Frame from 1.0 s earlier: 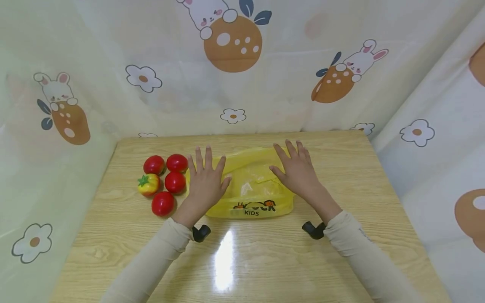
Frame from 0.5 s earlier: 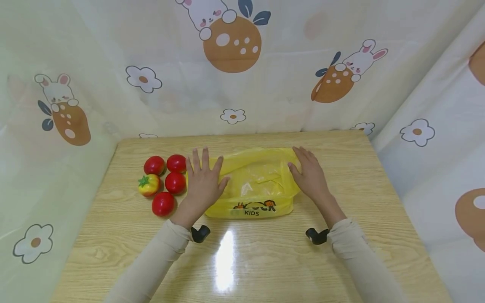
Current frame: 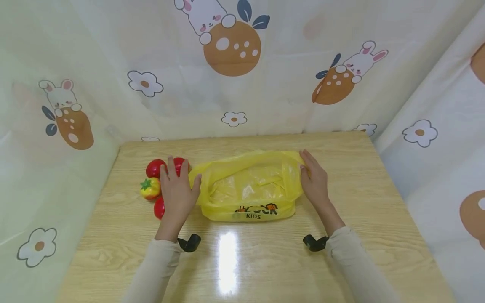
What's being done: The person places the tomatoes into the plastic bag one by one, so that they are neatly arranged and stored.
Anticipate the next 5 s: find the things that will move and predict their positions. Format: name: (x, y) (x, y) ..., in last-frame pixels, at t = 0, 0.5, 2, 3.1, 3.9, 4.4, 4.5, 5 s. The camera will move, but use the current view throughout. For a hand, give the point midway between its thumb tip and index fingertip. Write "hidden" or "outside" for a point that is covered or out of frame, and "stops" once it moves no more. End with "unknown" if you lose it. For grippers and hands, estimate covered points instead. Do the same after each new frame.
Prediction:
red tomato: (163, 207) (165, 205) (187, 168) (237, 181) (237, 193) stops
left hand: (202, 167) (178, 201) (197, 173) (249, 184) (239, 180) (162, 179) (163, 181) (169, 183)
right hand: (307, 158) (307, 161) (308, 160) (308, 163) (310, 164) (311, 168) stops

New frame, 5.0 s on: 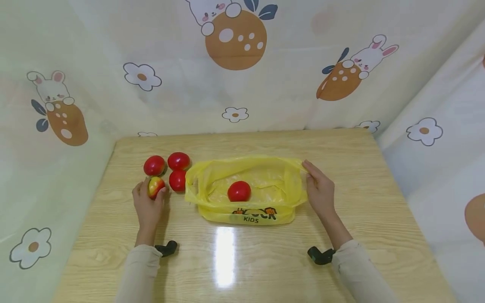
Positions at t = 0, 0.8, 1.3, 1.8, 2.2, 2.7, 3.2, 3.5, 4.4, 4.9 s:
yellow-red tomato with green stem: (156, 188) (173, 154) (197, 150) (217, 155) (225, 174) (218, 187) (214, 197) stops
left hand: (167, 181) (186, 151) (212, 149) (232, 156) (240, 173) (234, 187) (238, 187) (226, 171) (163, 160) (169, 157)

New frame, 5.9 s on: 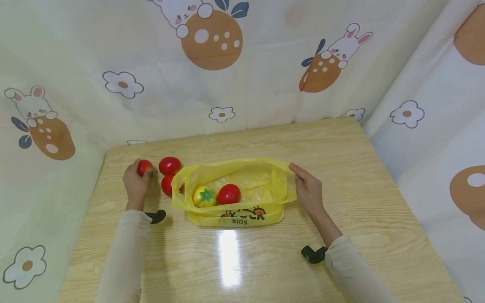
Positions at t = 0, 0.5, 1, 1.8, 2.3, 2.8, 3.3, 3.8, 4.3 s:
red tomato: (144, 168) (152, 145) (166, 133) (211, 143) (232, 158) (248, 179) (253, 190) (252, 194) (252, 194)
left hand: (156, 163) (161, 140) (177, 129) (225, 142) (245, 156) (262, 179) (268, 191) (266, 188) (238, 170)
right hand: (300, 169) (300, 169) (299, 170) (297, 170) (295, 169) (295, 166) (291, 168) stops

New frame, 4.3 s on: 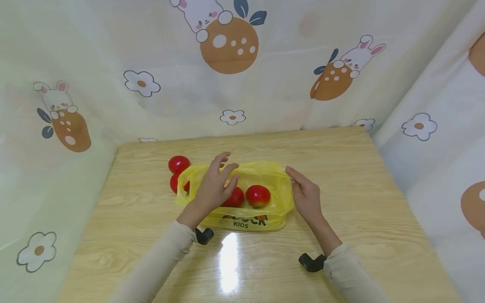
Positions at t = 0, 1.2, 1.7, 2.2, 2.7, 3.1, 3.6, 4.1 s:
red tomato: (179, 164) (179, 164) (182, 165) (184, 163) (167, 154) (173, 146) (199, 149) (225, 174)
left hand: (247, 172) (183, 157) (191, 161) (193, 159) (177, 151) (182, 144) (210, 148) (237, 172)

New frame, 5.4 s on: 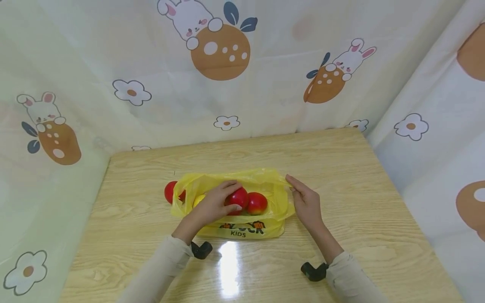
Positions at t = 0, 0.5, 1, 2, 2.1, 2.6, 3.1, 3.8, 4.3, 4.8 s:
red tomato: (236, 198) (240, 201) (241, 187) stops
red tomato: (174, 192) (174, 192) (174, 192) (174, 192) (174, 192) (174, 192) (172, 191) (158, 180) (161, 165) (177, 162)
left hand: (250, 196) (254, 199) (252, 193) (187, 174) (181, 174) (180, 180) (187, 187) (173, 175) (175, 162) (191, 158)

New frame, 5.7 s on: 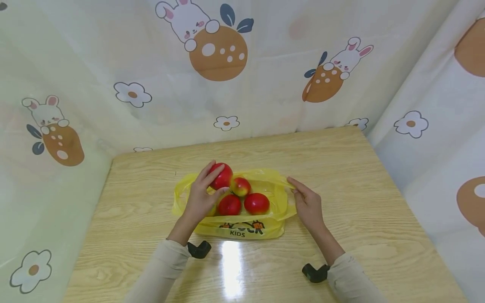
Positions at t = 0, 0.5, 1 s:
red tomato: (220, 176) (228, 183) hidden
left hand: (235, 177) (244, 185) unknown

